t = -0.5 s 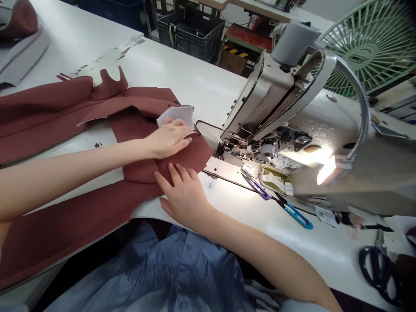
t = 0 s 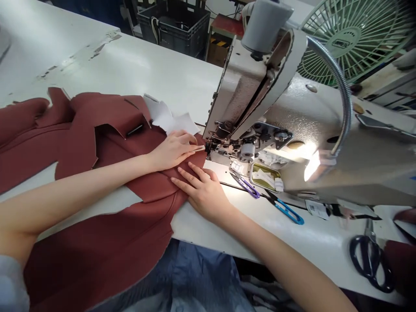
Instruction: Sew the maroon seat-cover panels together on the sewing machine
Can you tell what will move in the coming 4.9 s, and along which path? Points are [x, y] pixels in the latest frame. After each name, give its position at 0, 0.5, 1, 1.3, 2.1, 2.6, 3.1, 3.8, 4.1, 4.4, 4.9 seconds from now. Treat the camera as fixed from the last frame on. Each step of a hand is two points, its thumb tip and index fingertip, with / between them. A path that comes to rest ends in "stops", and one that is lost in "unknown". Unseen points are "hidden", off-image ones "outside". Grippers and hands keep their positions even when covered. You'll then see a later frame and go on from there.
large maroon seat-cover assembly: [127, 152] [141, 146] [141, 146] [147, 145] [148, 144] [151, 140] [156, 145] [157, 144] [156, 156] [156, 148] [157, 155]
small maroon panel with white backing: [127, 117] [137, 111] [137, 112] [142, 112] [142, 111] [144, 111] [147, 111] [152, 113] [155, 119] [157, 121] [157, 133]
left hand: [194, 151]/[202, 149] [194, 160]/[204, 160] [196, 160]/[203, 160] [196, 153]/[204, 159] [195, 153]/[203, 160] [200, 152]/[202, 157] [203, 155]/[204, 157] [202, 154]/[202, 157] [207, 157]/[204, 161] [204, 154]/[203, 157] [204, 161]/[202, 165]
right hand: [187, 190]/[173, 180] [180, 194]/[169, 180] [181, 192]/[170, 179] [184, 190]/[174, 176] [185, 190]/[175, 176] [189, 191]/[183, 177] [195, 186]/[189, 171] [196, 184]/[191, 169] [197, 180]/[195, 167] [195, 183]/[190, 171] [198, 179]/[193, 167]

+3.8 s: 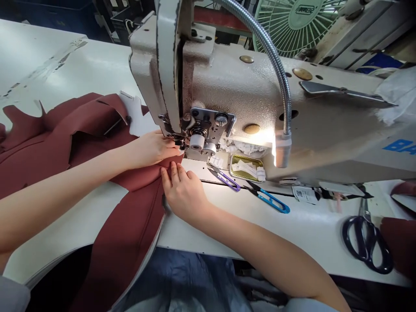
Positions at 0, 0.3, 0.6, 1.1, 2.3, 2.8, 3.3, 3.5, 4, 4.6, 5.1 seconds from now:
large maroon seat-cover assembly: [103, 147] [101, 159] [96, 150] [96, 157] [88, 148] [88, 146] [92, 142] stops
small maroon panel with white backing: [105, 115] [108, 121] [107, 123] [108, 135] [107, 166] [108, 164] stops
left hand: [173, 151]/[176, 155] [179, 154]/[178, 158] [172, 151]/[175, 154] [173, 158]/[173, 163] [166, 168]/[168, 171] [174, 160]/[175, 157] unknown
right hand: [168, 184]/[163, 168] [170, 180]/[168, 166] [167, 183]/[163, 171] [169, 178]/[166, 166] [177, 188]/[173, 189] [178, 188]/[171, 190] [232, 187]/[203, 171] outside outside outside outside

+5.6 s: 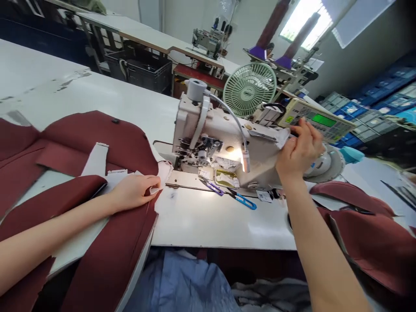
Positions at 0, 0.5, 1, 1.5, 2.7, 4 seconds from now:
large maroon seat-cover assembly: [73, 158] [16, 175] [41, 170] [42, 166] [44, 161] [41, 161]
small maroon panel with white backing: [81, 190] [34, 205] [66, 184] [61, 183] [65, 176] [61, 178]
purple thread snips: [213, 186] [213, 186] [213, 186] [206, 181] [165, 196] [161, 213]
left hand: [157, 190]/[156, 190] [139, 186]/[142, 190] [155, 171]/[155, 174] [145, 192]/[147, 195] [142, 196]/[143, 199] [144, 193]/[147, 195]
right hand: [295, 139]/[294, 124] [143, 227]/[130, 219] [146, 234]/[134, 226] [206, 182]/[205, 178] [166, 196]/[168, 198] [162, 206]/[153, 197]

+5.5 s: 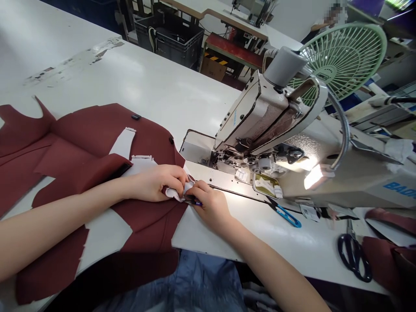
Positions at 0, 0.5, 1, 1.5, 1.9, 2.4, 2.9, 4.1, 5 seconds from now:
large maroon seat-cover assembly: [84, 152] [86, 153] [83, 153] [85, 154] [84, 154] [90, 152] [97, 157] [105, 159] [103, 158]
small maroon panel with white backing: [103, 170] [104, 171] [101, 172] [103, 173] [104, 174] [109, 181] [116, 184] [123, 185] [121, 185]
purple thread snips: [194, 201] [192, 199] [201, 205] [225, 189] [204, 194] [205, 191] [207, 193] [214, 196] [221, 193]
left hand: [176, 190]/[178, 200] [177, 192]/[176, 201] [178, 191]/[178, 201] [175, 190]/[177, 201] [188, 193]/[177, 198] [190, 189]/[186, 193] [192, 194]/[189, 198] stops
right hand: [193, 200]/[186, 196] [193, 199]/[187, 195] [194, 204]/[190, 200] [214, 185]/[213, 189] [201, 193]/[193, 187] [193, 196]/[190, 195] [196, 199]/[195, 200] [200, 192]/[202, 194] [205, 193]/[206, 195]

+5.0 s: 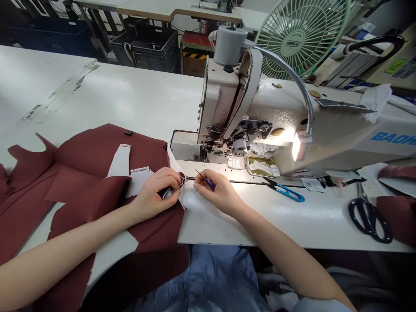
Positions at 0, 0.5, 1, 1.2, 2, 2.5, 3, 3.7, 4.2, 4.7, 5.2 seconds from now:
large maroon seat-cover assembly: [83, 172] [85, 171] [86, 169] [86, 169] [88, 168] [103, 154] [117, 145] [117, 145] [117, 146] [113, 151] [116, 153]
small maroon panel with white backing: [107, 193] [108, 191] [109, 191] [109, 190] [110, 183] [124, 163] [137, 154] [138, 154] [138, 155] [129, 166] [135, 168]
purple thread snips: [208, 182] [207, 195] [197, 191] [213, 178] [244, 182] stops
left hand: [179, 188]/[177, 195] [180, 187]/[178, 192] [184, 192]/[184, 196] [185, 191]/[185, 195] [190, 174]/[189, 174] [197, 156]/[194, 160] [199, 149]/[203, 150] [199, 148]/[202, 150] [199, 147]/[202, 149] [188, 161]/[199, 160] [200, 161]/[203, 163]
right hand: [194, 186]/[197, 188] [199, 194]/[205, 201] [196, 192]/[203, 197] [214, 180]/[219, 186] [187, 211]/[188, 189] [196, 187]/[191, 171] [204, 175]/[200, 164] [204, 175]/[200, 162] [205, 178]/[199, 165] [205, 181]/[199, 170] [206, 183]/[198, 171]

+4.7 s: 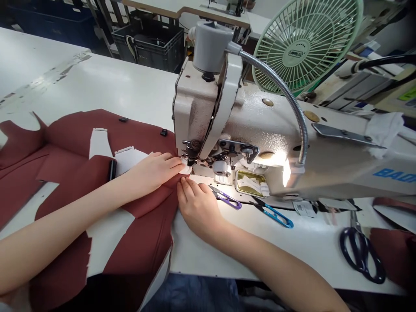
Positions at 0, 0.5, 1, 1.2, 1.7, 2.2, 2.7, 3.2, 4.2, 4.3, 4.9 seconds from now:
large maroon seat-cover assembly: [73, 156] [77, 158] [77, 161] [77, 160] [76, 162] [77, 161] [80, 161] [77, 164] [69, 162] stops
small maroon panel with white backing: [93, 174] [101, 177] [104, 179] [105, 181] [103, 182] [105, 183] [106, 183] [104, 184] [101, 183] stops
left hand: [168, 171]/[181, 171] [182, 172]/[186, 174] [183, 171]/[185, 173] [185, 173]/[184, 175] [184, 173]/[184, 178] [185, 174]/[183, 179] [185, 172]/[183, 177] [175, 170]/[181, 176] [177, 173]/[183, 180] stops
right hand: [184, 195]/[180, 182] [185, 197]/[179, 183] [186, 193]/[181, 178] [186, 191]/[181, 179] [185, 192]/[182, 182] [185, 191]/[182, 182] [184, 189]/[182, 180] [259, 191]/[255, 188] [258, 187]/[254, 187] stops

